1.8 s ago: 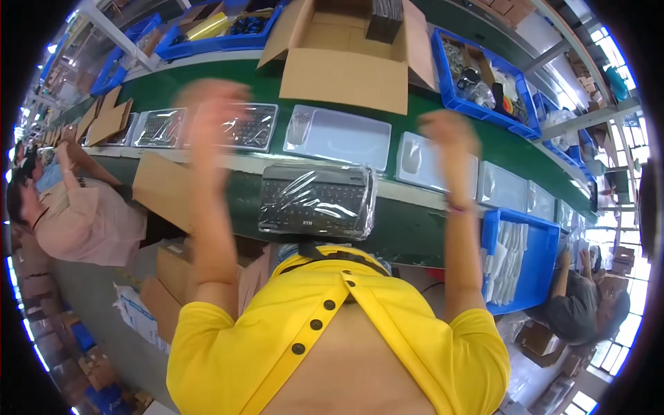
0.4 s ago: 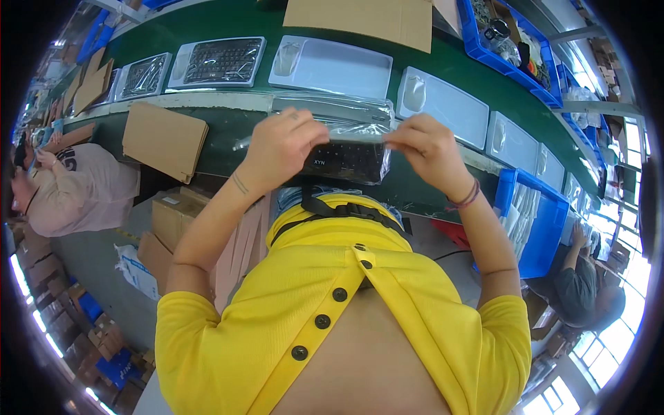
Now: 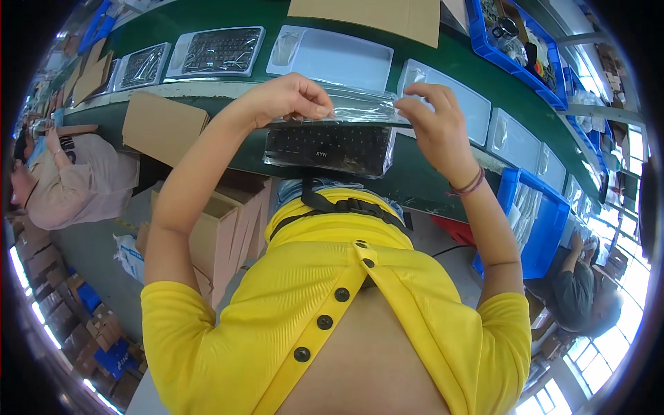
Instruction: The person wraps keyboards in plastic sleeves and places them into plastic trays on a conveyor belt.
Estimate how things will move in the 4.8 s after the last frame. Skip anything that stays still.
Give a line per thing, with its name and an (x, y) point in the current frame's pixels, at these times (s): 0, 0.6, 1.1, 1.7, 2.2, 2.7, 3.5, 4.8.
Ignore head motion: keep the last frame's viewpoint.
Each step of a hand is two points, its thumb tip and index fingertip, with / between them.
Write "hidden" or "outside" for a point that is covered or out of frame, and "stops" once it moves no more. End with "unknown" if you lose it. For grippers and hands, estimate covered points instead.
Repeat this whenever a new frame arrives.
black keyboard in plastic sleeve: (337, 107) (331, 94) (287, 65) (351, 39) (317, 49) (310, 56) (305, 53) (283, 37)
large open cardboard box: (365, 10) (365, 10) (365, 10) (365, 10) (365, 10) (365, 10) (365, 10) outside
left hand: (325, 115)/(331, 114) (278, 102)/(287, 81) (240, 30)/(249, 36) (362, 8)/(347, 9) (308, 4)/(304, 13) (284, 26)/(279, 30) (266, 73)/(274, 31) outside
right hand: (407, 110)/(406, 96) (396, 102)/(397, 87) (347, 47)/(339, 49) (322, 54)/(330, 54) (355, 62)/(356, 60) (361, 59)/(359, 53) (344, 84)/(349, 52) (395, 3)/outside

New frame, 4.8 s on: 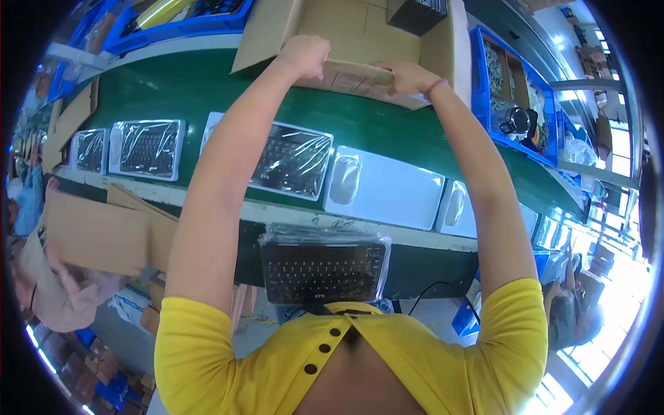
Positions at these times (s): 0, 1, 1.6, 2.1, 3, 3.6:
black keyboard in plastic sleeve: (323, 271) (323, 264) (332, 280) (347, 287) (334, 292) (317, 208)
large open cardboard box: (358, 44) (372, 79) stops
left hand: (316, 75)/(320, 61) (297, 233)/(293, 210) (321, 269)/(319, 259) (327, 307)/(326, 302) (281, 301)/(277, 292) (253, 167)/(255, 175)
right hand: (393, 91)/(376, 65) (360, 258)/(359, 234) (381, 275)/(380, 275) (398, 300)/(394, 303) (402, 294)/(397, 292) (453, 176)/(452, 163)

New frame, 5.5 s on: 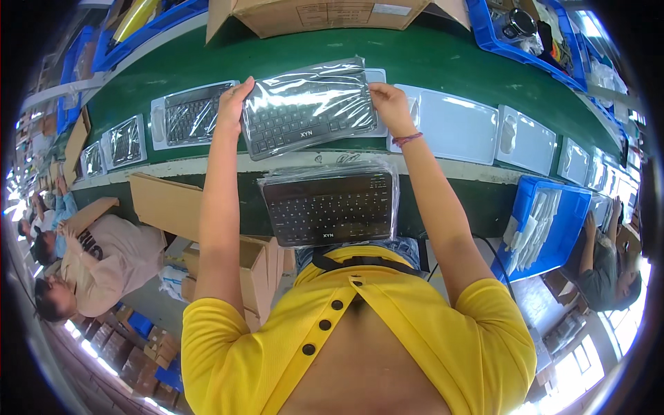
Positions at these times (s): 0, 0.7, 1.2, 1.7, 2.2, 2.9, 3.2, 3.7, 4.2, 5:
black keyboard in plastic sleeve: (309, 108) (292, 105) (332, 100) (329, 106) (318, 106) (309, 115) (267, 108) stops
black keyboard in plastic sleeve: (329, 207) (329, 207) (329, 207) (329, 207) (329, 207) (329, 207) (333, 208) (320, 239) (320, 255) (316, 255)
left hand: (252, 80)/(257, 86) (264, 53)/(259, 65) (301, 61)/(291, 74) (289, 85)/(278, 95) (289, 124)/(279, 84) (279, 135)/(283, 95) (309, 176)/(307, 168) (294, 240)/(292, 232) (265, 231)/(263, 222) (264, 238)/(261, 231)
right hand: (370, 93)/(365, 89) (347, 108)/(344, 101) (381, 114)/(382, 111) (383, 107)/(389, 103) (368, 112)/(370, 81) (354, 123)/(351, 98) (355, 173)/(358, 167) (370, 233)/(375, 233) (351, 224)/(358, 225) (349, 236)/(352, 234)

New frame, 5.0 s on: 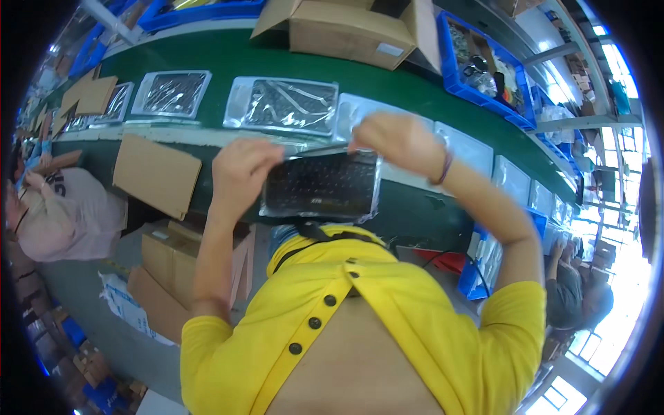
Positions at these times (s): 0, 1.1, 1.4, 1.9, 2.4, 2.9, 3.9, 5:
black keyboard in plastic sleeve: (322, 178) (316, 153) (334, 122) (348, 122) (337, 108) (358, 122) (372, 128) (360, 121)
left hand: (274, 159)/(275, 151) (271, 166)/(275, 150) (293, 82)/(281, 43) (311, 77)/(316, 79) (330, 52)/(331, 55) (343, 77)/(345, 80) (337, 111)/(332, 100) (323, 127)/(326, 104)
right hand: (359, 151)/(365, 143) (378, 149)/(378, 141) (393, 106)/(389, 111) (398, 112)/(404, 102) (373, 107)/(370, 108) (392, 128)/(398, 121) (382, 151)/(386, 132) (371, 141)/(368, 131)

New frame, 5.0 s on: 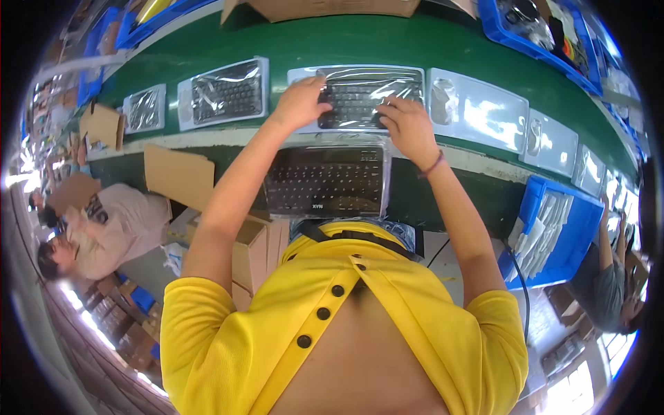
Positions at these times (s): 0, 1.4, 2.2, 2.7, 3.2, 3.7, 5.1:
black keyboard in plastic sleeve: (369, 100) (284, 88) stops
black keyboard in plastic sleeve: (325, 181) (324, 159) (296, 140) (324, 181) (344, 182) (327, 171) (320, 197)
left hand: (327, 110)/(326, 81) (306, 134)/(305, 129) (255, 141)/(268, 110) (284, 160)/(288, 149) (302, 198)/(314, 189) (266, 197)/(269, 192) (299, 195)/(291, 169)
right hand: (385, 124)/(382, 111) (343, 193)/(342, 182) (367, 117)/(350, 78) (344, 151)/(322, 98) (383, 201)/(378, 200) (431, 287)/(446, 270) (336, 224)/(326, 218)

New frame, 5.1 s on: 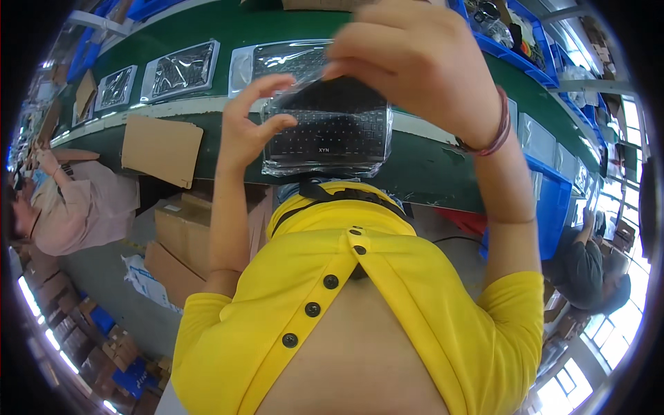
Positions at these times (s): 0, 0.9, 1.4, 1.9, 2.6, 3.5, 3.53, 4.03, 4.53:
black keyboard in plastic sleeve: (322, 95) (342, 119) (341, 101) (326, 84) (348, 71) (352, 67) (351, 69) (372, 76) (369, 74)
left hand: (294, 112)/(289, 87) (298, 131)/(301, 123) (292, 111)/(300, 107) (263, 71)/(264, 64) (309, 32)/(312, 39) (347, 20)/(341, 24) (346, 23)/(340, 27) (349, 45)/(337, 49) (336, 56)/(320, 50)
right hand: (355, 63)/(349, 48) (397, 122)/(397, 116) (393, 117)/(391, 105) (403, 62)/(403, 64) (405, 40)/(405, 43) (387, 59)/(385, 59) (387, 61)/(386, 61) (411, 77)/(411, 69) (385, 92)/(391, 68)

